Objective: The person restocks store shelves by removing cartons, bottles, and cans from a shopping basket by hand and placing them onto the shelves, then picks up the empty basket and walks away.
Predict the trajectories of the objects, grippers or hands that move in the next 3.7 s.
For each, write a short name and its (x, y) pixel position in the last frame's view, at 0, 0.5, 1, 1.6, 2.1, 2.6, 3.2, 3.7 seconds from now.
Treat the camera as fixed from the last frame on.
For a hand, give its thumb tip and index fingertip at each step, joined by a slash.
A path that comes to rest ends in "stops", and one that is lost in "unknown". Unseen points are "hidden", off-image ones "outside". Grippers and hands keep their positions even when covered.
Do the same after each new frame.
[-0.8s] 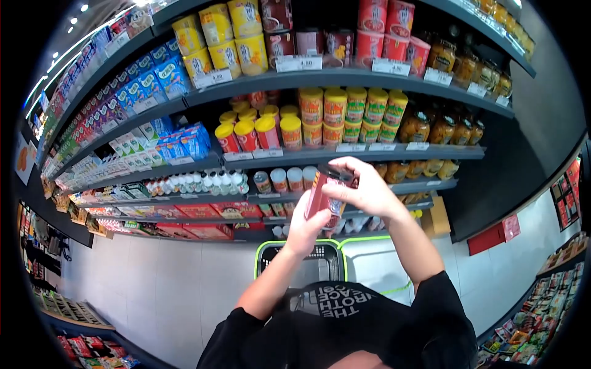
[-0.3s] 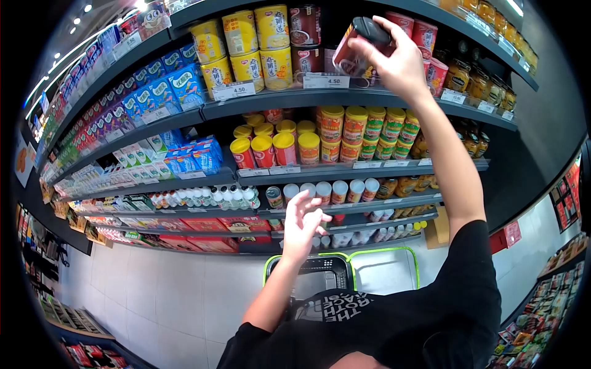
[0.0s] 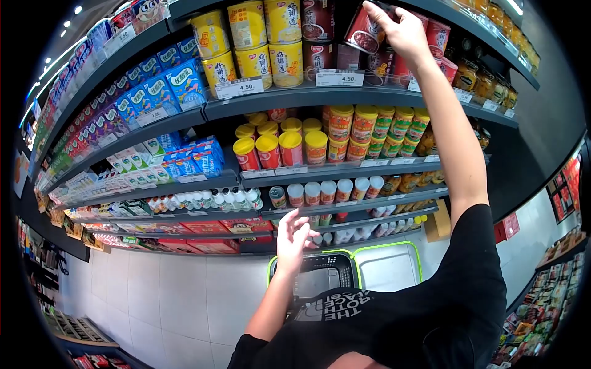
dark red can with black lid: (368, 28) (354, 23) hidden hidden hidden hidden hidden hidden
black shopping basket with green handle: (314, 279) (314, 279) (314, 279) (314, 279) (314, 279) (335, 279) (298, 302) (263, 306)
left hand: (306, 226)/(297, 210) (290, 236)/(285, 225) (293, 251)/(288, 241) (268, 335)/(265, 336) (308, 335)/(301, 338) (291, 343)/(289, 345) (260, 364)/(264, 364) (233, 362)/(236, 362)
right hand: (367, 7)/(375, 17) (345, 10)/(353, 11) (364, 22)/(382, 12) (412, 310)/(417, 317) (411, 283)/(408, 289) (436, 255)/(429, 262) (344, 283)/(337, 296) (310, 311)/(301, 322)

